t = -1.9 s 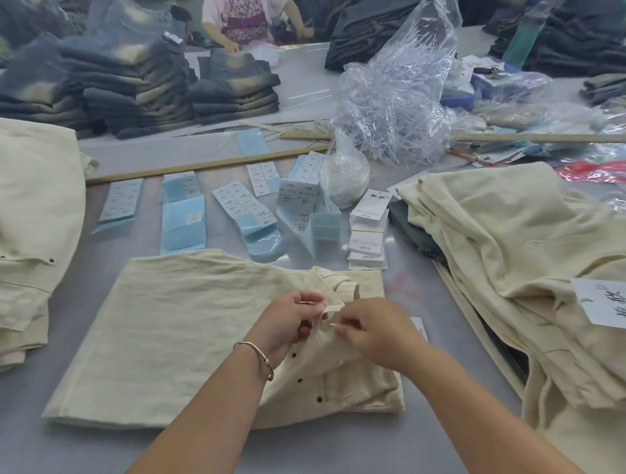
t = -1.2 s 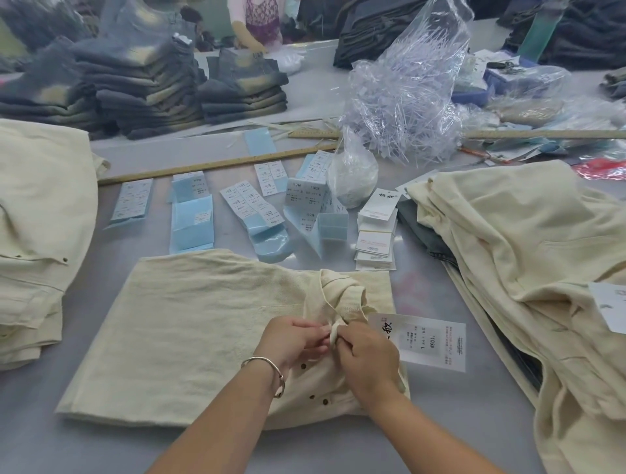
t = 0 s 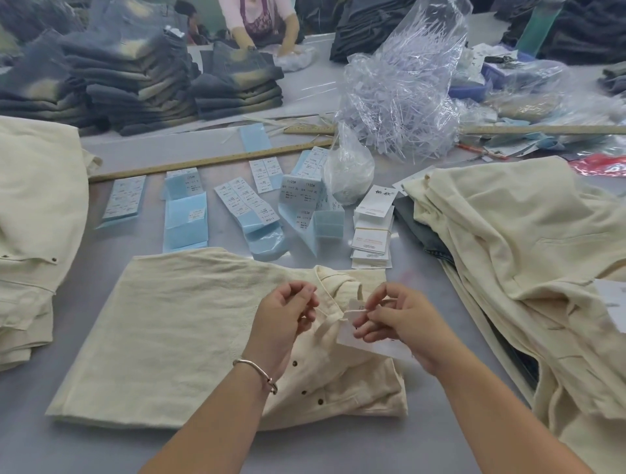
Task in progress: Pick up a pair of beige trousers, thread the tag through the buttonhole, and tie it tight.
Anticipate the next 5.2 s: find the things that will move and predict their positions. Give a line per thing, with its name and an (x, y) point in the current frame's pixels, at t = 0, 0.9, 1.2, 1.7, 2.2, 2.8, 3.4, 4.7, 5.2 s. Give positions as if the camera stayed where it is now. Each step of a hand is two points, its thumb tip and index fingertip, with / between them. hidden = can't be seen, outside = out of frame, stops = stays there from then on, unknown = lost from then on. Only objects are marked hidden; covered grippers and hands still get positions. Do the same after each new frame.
beige trousers: (230, 337) (230, 337) (230, 337) (230, 337) (230, 337) (230, 337) (230, 337) (205, 352) (368, 299)
white hang tag: (372, 337) (359, 342) (359, 343) (358, 341) (357, 340) (362, 344) (377, 340) hidden outside
left hand: (311, 288)/(316, 291) (334, 301)/(337, 301) (338, 304)/(340, 303) (338, 302)/(342, 301) (346, 309)/(338, 308) (341, 307)/(335, 306) (288, 302)/(279, 300) (153, 339)/(119, 342) unknown
right hand: (371, 315)/(369, 309) (351, 306)/(344, 300) (348, 307)/(342, 302) (349, 307)/(341, 300) (346, 312)/(343, 306) (341, 307)/(342, 307) (378, 297)/(379, 279) (322, 333)/(359, 338) (488, 323)/(503, 274)

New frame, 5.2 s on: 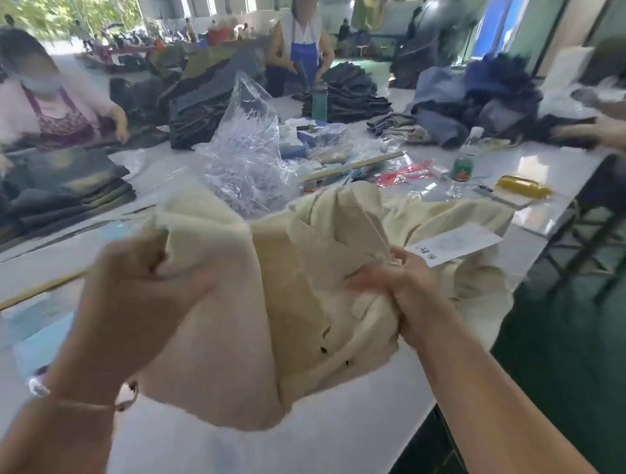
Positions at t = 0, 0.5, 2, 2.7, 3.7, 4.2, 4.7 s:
beige trousers: (279, 303) (417, 219) hidden hidden hidden hidden (345, 234)
beige trousers: outside outside outside outside outside outside (226, 422)
right hand: (351, 289)/(347, 259) (475, 230)/(473, 237) outside outside outside outside (244, 361)/(227, 369)

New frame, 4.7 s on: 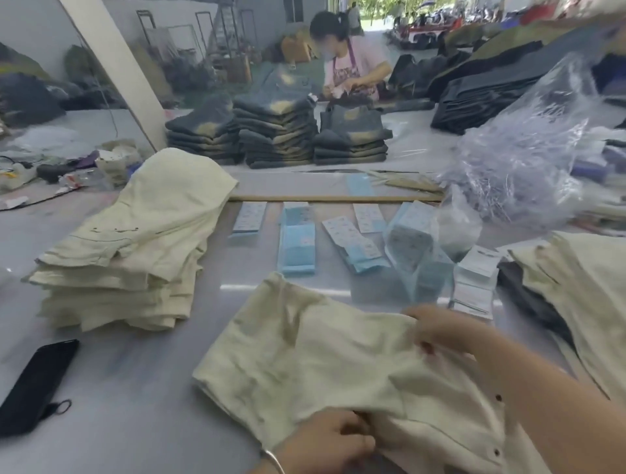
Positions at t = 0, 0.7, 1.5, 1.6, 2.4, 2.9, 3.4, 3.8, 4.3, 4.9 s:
beige trousers: (362, 376) (341, 387) (287, 358) (286, 359) (261, 361) (260, 363) (257, 366) (258, 369) (256, 368) (263, 370)
left hand: (374, 438)/(377, 448) (273, 344)/(243, 332) (252, 349)/(243, 328) (321, 385)/(307, 346) (317, 366)/(318, 358) (332, 317)/(327, 334) (363, 346)/(362, 347) (375, 360)/(378, 365) (374, 356)/(382, 361) (372, 336)/(392, 314)
right hand: (427, 347)/(406, 342) (413, 411)/(426, 368) (413, 314)/(422, 309) (427, 341)/(449, 331) (379, 339)/(373, 337) (380, 355)/(398, 340) (390, 344)/(387, 355) (402, 364)/(399, 375) (412, 367)/(412, 380) (408, 345)/(399, 340)

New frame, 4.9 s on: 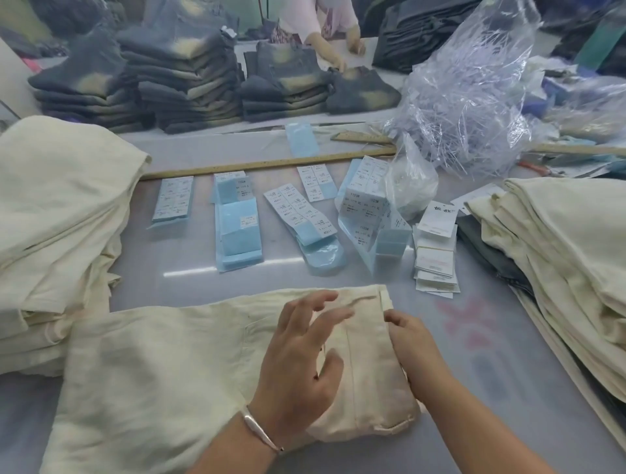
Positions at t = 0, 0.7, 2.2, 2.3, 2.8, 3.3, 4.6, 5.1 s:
beige trousers: (220, 376) (248, 348) stops
white hang tag: (438, 219) (438, 214) (298, 282) (290, 282) (288, 281) (288, 275) (285, 270) (257, 239)
left hand: (335, 348)/(356, 317) (359, 358)/(367, 328) (277, 262)/(263, 282) (242, 243)/(235, 258) (247, 220)/(238, 214) (245, 215)/(243, 213) (252, 220)/(237, 208) (235, 225)/(237, 226)
right hand: (376, 334)/(365, 331) (437, 231)/(435, 220) (307, 280)/(296, 280) (300, 280)/(289, 280) (297, 288)/(289, 288) (296, 293)/(286, 287) (296, 280)/(290, 275) (240, 216)/(237, 213)

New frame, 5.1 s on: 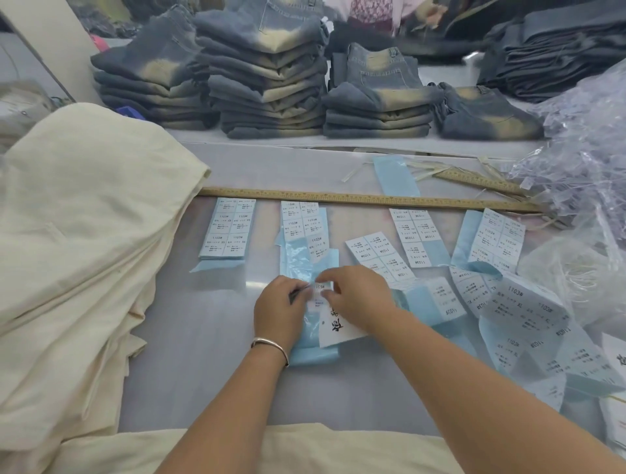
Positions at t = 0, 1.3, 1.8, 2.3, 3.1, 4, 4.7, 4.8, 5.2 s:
white hang tag: (342, 324) (344, 338) (343, 317) (348, 327) (358, 372) outside outside outside outside
blue sticker backing strip: (308, 283) (307, 287) (307, 287) (311, 298) (307, 291) (310, 285) stops
small white size sticker: (319, 293) (319, 298) (316, 300) (319, 305) (345, 309) outside outside outside outside
left hand: (308, 288)/(310, 290) (299, 284)/(303, 298) (303, 282)/(302, 282) (314, 282)/(336, 286) (314, 265)/(335, 254) outside outside outside unknown
right hand: (320, 282)/(314, 273) (336, 303)/(327, 285) (332, 286)/(333, 288) (335, 297)/(330, 297) (363, 318)/(368, 323) outside outside outside outside

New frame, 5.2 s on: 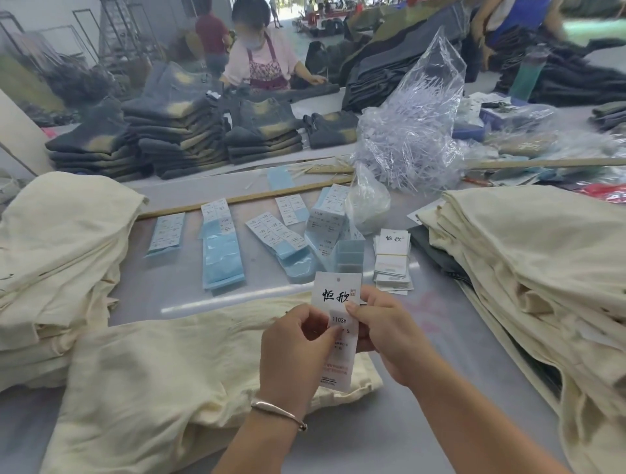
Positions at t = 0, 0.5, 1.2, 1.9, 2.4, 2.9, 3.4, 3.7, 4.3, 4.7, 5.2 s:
white hang tag: (335, 330) (351, 330) (357, 333) (335, 311) (318, 297) (327, 298) (331, 298) (330, 299) (317, 281) (286, 269) (227, 290)
small white size sticker: (338, 330) (353, 330) (358, 333) (337, 310) (320, 302) (328, 303) (333, 297) (331, 298) (319, 282) (281, 286) (228, 292)
thin white tag string: hidden hidden hidden hidden hidden hidden hidden (354, 174) (358, 128) (310, 269) (294, 309)
left hand: (343, 323)/(331, 329) (349, 317)/(345, 324) (366, 334)/(366, 328) (341, 298)/(342, 297) (321, 285)/(322, 290) (324, 287)/(330, 286) (328, 278)/(335, 288) (326, 279)/(333, 289) (315, 261)/(327, 265) (287, 252)/(297, 255) (230, 275)/(241, 280)
right hand: (346, 303)/(329, 296) (338, 323)/(335, 311) (343, 310)/(341, 318) (363, 218)/(367, 233) (347, 192)/(344, 188) (371, 204)/(375, 206) (372, 194)/(369, 199) (357, 172)/(357, 171) (358, 131)/(360, 127) (318, 270)/(320, 263) (310, 309)/(305, 306)

